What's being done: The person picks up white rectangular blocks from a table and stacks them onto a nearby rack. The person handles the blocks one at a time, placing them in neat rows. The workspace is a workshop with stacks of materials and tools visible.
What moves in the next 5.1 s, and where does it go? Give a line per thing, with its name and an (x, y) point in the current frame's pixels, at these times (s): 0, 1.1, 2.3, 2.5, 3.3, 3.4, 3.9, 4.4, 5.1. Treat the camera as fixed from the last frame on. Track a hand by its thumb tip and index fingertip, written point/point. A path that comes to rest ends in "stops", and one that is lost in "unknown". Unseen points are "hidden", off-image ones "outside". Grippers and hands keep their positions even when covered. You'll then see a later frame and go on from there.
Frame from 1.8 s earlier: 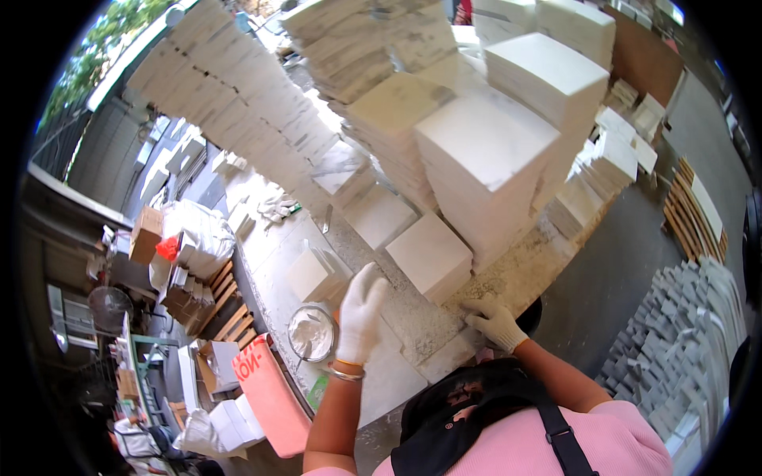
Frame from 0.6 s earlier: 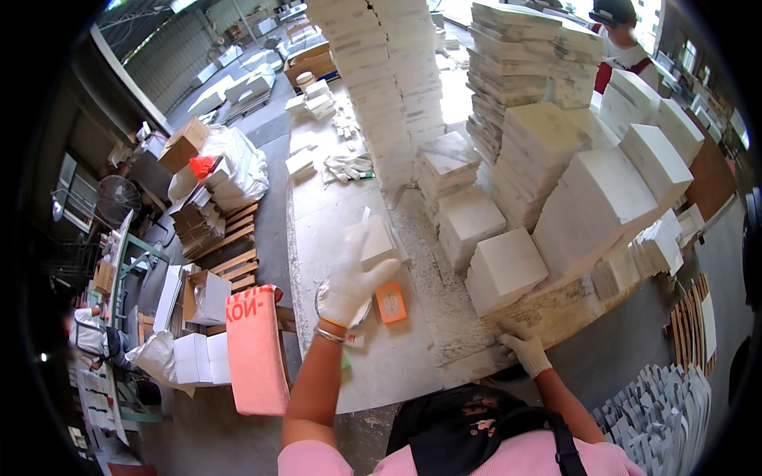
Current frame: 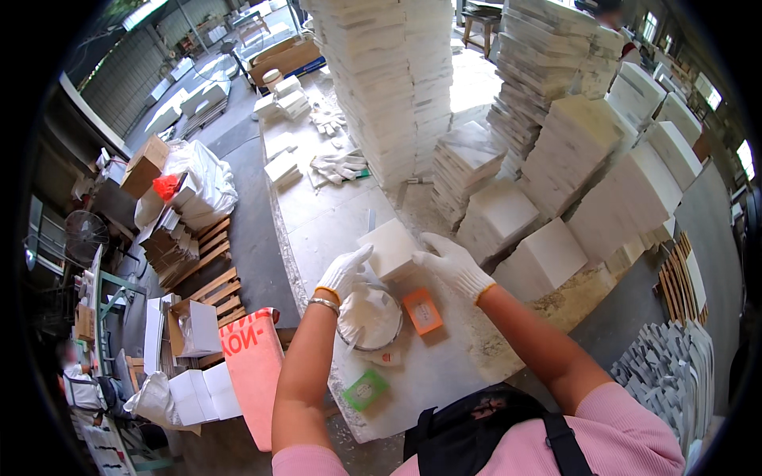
bunch of white square marble tiles: (391, 248) (379, 249) (412, 280) (434, 321) (440, 361) (440, 361) (438, 362) (445, 363) (439, 356)
left hand: (369, 245)/(368, 257) (370, 250)/(377, 249) (416, 307)/(399, 276) (439, 348)/(412, 315) (449, 382)/(416, 348) (447, 382)/(415, 347) (444, 379)/(403, 343) (448, 376)/(412, 346) (439, 376)/(410, 341)
right hand: (419, 257)/(425, 238) (375, 255)/(388, 230) (430, 307)/(430, 250) (453, 344)/(450, 290) (466, 374)/(463, 332) (469, 373)/(466, 322) (443, 368)/(443, 331) (445, 364)/(446, 336) (443, 368)/(442, 342)

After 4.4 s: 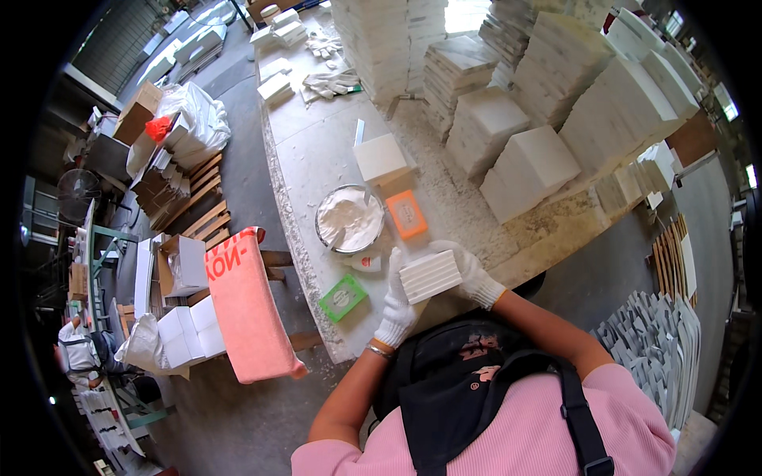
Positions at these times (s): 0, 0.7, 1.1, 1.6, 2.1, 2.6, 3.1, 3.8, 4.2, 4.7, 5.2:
bunch of white square marble tiles: (430, 276) (423, 266) (423, 272) (501, 151) (523, 142) (520, 144) (531, 142) (560, 145) stops
left hand: (433, 292)/(395, 253) (422, 291)/(393, 248) (430, 301)/(409, 261) (478, 176)/(481, 165) (507, 154)/(499, 146) (503, 150)/(499, 147) (522, 137)/(504, 157) (541, 151)/(522, 98) (543, 192)/(530, 105) (547, 193)/(526, 104) (550, 193)/(522, 98)
right hand: (430, 278)/(432, 249) (428, 283)/(427, 254) (446, 294)/(437, 247) (564, 214)/(539, 197) (518, 264)/(507, 256) (516, 263)/(505, 257) (518, 261)/(506, 257) (519, 264)/(506, 257) (520, 264)/(508, 257) (520, 262)/(509, 256) (524, 258)/(514, 256)

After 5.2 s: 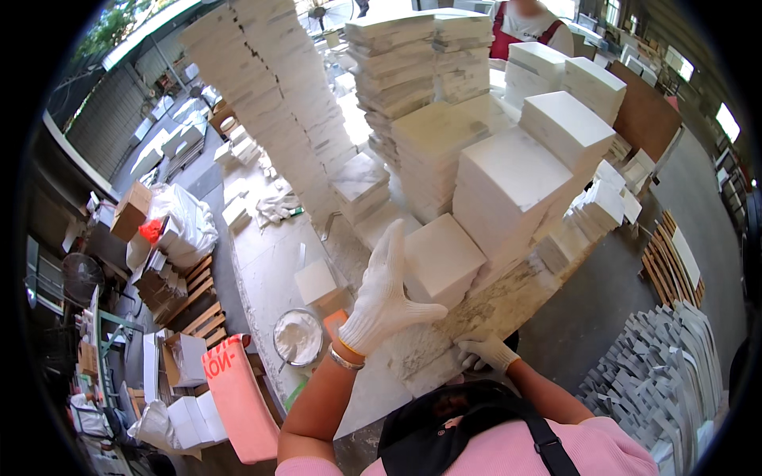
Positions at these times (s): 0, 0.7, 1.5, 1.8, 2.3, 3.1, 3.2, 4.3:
bunch of white square marble tiles: (317, 283) (317, 283) (316, 277) (307, 267) (347, 353) (361, 369) stops
left hand: (438, 306)/(395, 222) (313, 277)/(303, 275) (310, 293)/(314, 286) (301, 283)/(307, 270) (347, 366)/(337, 348) (368, 383)/(347, 354) (368, 384)/(348, 355) (338, 376)/(347, 353)
right hand: (465, 345)/(458, 343) (354, 312)/(359, 295) (322, 285)/(332, 274) (316, 288)/(328, 263) (365, 363)/(367, 336) (367, 379)/(361, 353) (365, 380)/(358, 354) (398, 366)/(382, 331)

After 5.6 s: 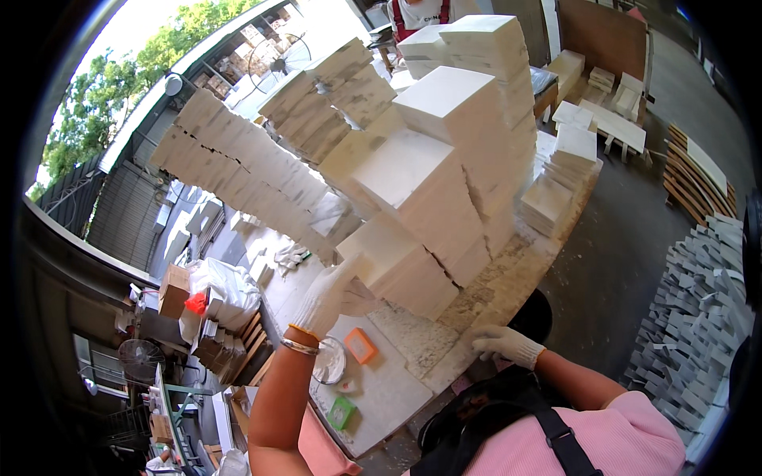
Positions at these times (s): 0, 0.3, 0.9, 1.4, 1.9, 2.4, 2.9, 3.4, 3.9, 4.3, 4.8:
left hand: (355, 260)/(365, 274) (353, 276)/(333, 258) (398, 303)/(334, 253) (400, 301)/(333, 255) (413, 297)/(334, 247) (405, 288)/(334, 230) (403, 287)/(332, 233) (401, 291)/(329, 240) (400, 300)/(318, 249) (409, 365)/(359, 335) (417, 374)/(387, 340)

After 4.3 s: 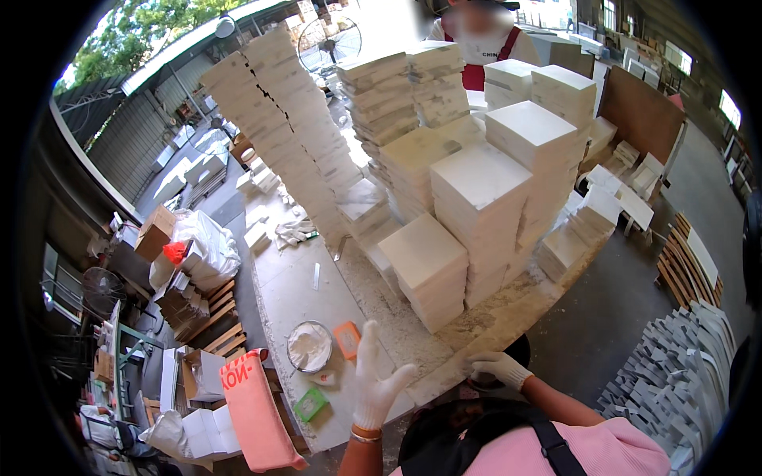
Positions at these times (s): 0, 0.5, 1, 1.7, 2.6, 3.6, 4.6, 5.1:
left hand: (415, 368)/(368, 326) (420, 378)/(398, 338) (458, 321)/(409, 269) (424, 445)/(426, 416) outside outside outside outside
right hand: (476, 364)/(469, 363) (478, 366)/(473, 361) (478, 426)/(478, 416) (498, 475)/(501, 469) outside outside unknown

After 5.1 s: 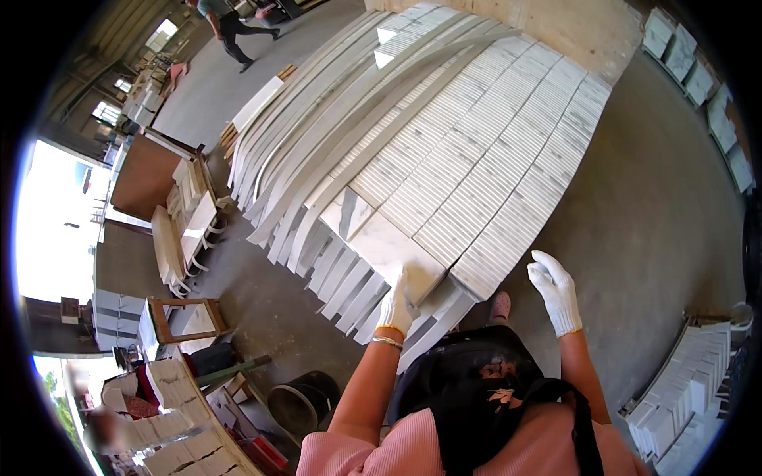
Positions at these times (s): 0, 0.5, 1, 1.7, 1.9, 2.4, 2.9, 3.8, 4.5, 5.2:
left hand: (398, 269)/(412, 274) (380, 267)/(400, 264) (381, 275)/(392, 271) (376, 289)/(386, 287) (393, 304)/(396, 299) (411, 300)/(401, 293) (416, 307)/(405, 292) (404, 306)/(397, 295) (400, 289)/(395, 279) (399, 292)/(386, 278)
right hand: (532, 273)/(535, 255) (460, 232)/(459, 197) (459, 240)/(458, 205) (467, 229)/(466, 194) (474, 223)/(471, 189) (457, 224)/(443, 203) (420, 309)/(412, 290) (406, 304)/(394, 293) (434, 290)/(412, 255) (430, 294)/(410, 257)

